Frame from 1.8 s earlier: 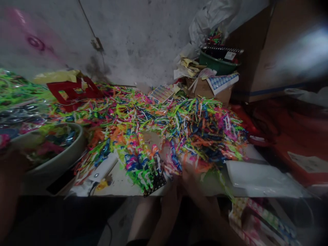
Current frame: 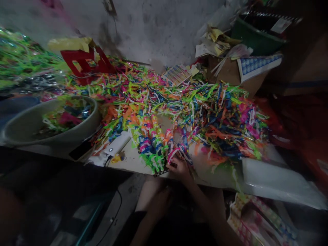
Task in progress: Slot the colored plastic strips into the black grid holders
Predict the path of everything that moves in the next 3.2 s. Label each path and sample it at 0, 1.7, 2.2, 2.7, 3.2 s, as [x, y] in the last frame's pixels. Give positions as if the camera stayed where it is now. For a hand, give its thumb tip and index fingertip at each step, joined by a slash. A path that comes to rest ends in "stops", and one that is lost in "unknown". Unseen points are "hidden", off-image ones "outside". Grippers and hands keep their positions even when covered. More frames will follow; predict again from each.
white and blue plastic strip: hidden [182, 153] [173, 152] [168, 149] [168, 148]
left hand: [171, 196]/[175, 194] [162, 155]/[164, 145] [160, 157]/[163, 146] [160, 158]/[163, 146] [165, 154]/[169, 142]
right hand: [167, 166]/[168, 165] [194, 166]/[193, 168] [171, 162]/[172, 162] [169, 164]/[167, 163] [168, 163]/[166, 162]

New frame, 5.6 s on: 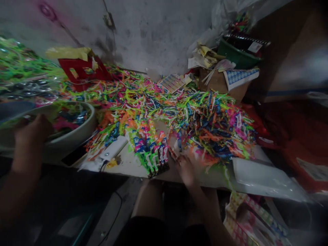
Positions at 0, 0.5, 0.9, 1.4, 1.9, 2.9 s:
orange and white plastic strip: hidden [188, 154] [182, 157] [168, 164] [167, 159] hidden
blue and white plastic strip: hidden hidden [179, 142] [179, 142] [179, 142] [175, 154]

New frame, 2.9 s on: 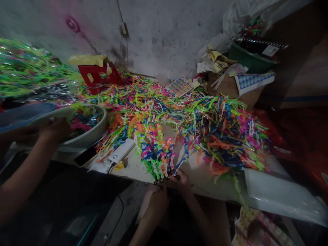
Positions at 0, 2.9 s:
right hand: [170, 175]/[171, 175] [178, 170]/[180, 170]

